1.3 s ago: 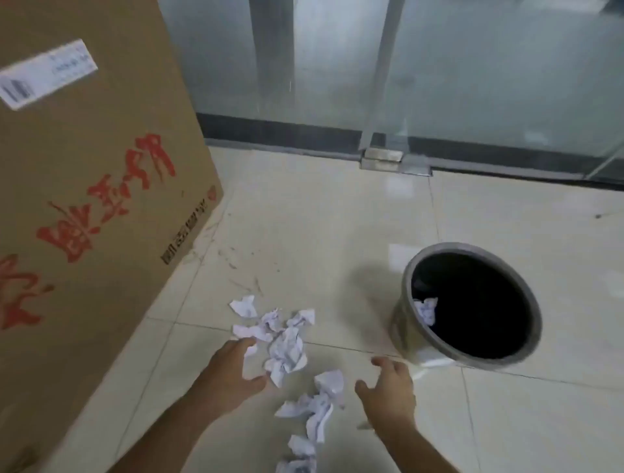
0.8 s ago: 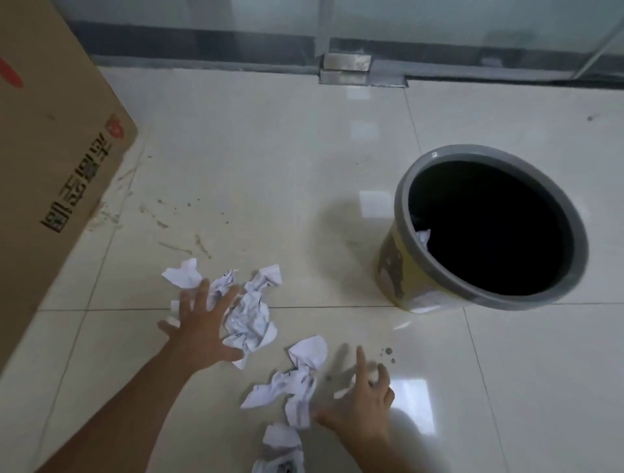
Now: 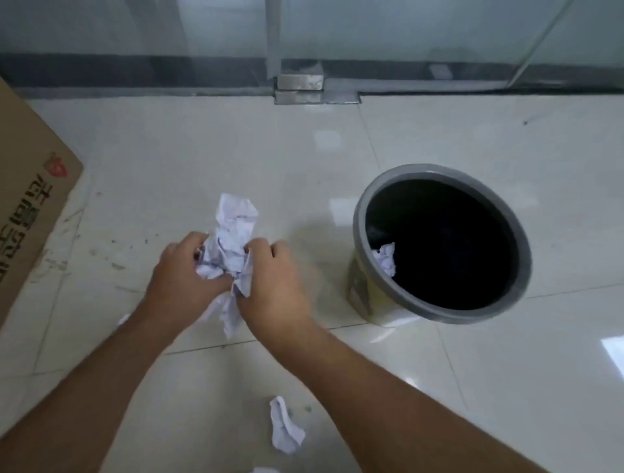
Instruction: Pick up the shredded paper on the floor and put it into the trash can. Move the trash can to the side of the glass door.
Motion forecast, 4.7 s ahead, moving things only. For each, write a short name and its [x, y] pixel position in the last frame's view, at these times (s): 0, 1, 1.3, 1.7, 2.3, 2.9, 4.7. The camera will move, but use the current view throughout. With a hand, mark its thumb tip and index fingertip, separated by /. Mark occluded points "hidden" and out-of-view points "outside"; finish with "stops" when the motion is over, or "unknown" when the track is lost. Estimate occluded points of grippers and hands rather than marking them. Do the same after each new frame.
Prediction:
large bunch of crumpled white paper: [230, 252] [409, 270] [409, 270] [409, 270] [409, 270] [409, 270] hidden
small white paper scrap: [124, 319] [124, 319] [124, 319] [169, 320] [189, 316] [509, 183] hidden
small bunch of white paper scraps: [285, 432] [285, 432] [285, 432] outside [239, 313] [518, 164] hidden
left hand: [238, 275]/[221, 258] [269, 235]/[255, 200] [173, 340]/[152, 300] [196, 340]/[182, 305] [207, 305]/[201, 301] [465, 192]/[451, 184] unknown
right hand: [238, 284]/[247, 255] [313, 292]/[313, 238] outside/[253, 375] outside/[243, 468] [247, 317]/[250, 307] [532, 172]/[535, 162] unknown

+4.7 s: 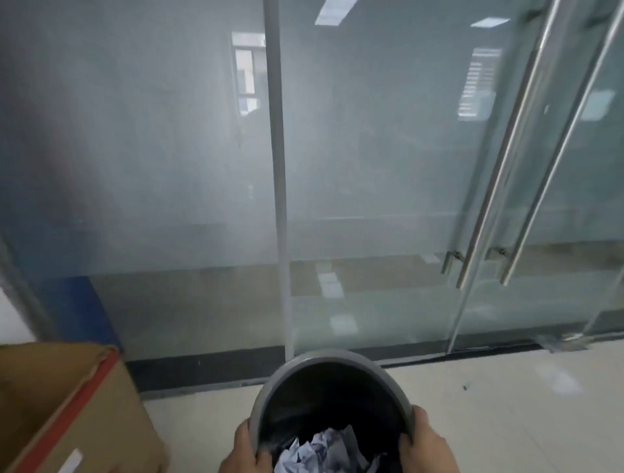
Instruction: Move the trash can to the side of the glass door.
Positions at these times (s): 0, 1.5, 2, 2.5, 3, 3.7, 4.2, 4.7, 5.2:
yellow trash can with gray rim: [331, 419] outside outside outside outside outside [561, 446] outside outside
large bunch of crumpled white paper: [324, 454] outside outside outside outside outside [552, 460] outside outside
left hand: [282, 458]/[270, 430] [535, 256]/[515, 256] outside outside [620, 213]/[609, 212] [588, 284]/[577, 279] [515, 422]/[511, 416] [491, 463]/[487, 453] [491, 469]/[484, 459]
right hand: [396, 427]/[404, 412] outside outside outside outside outside outside outside outside

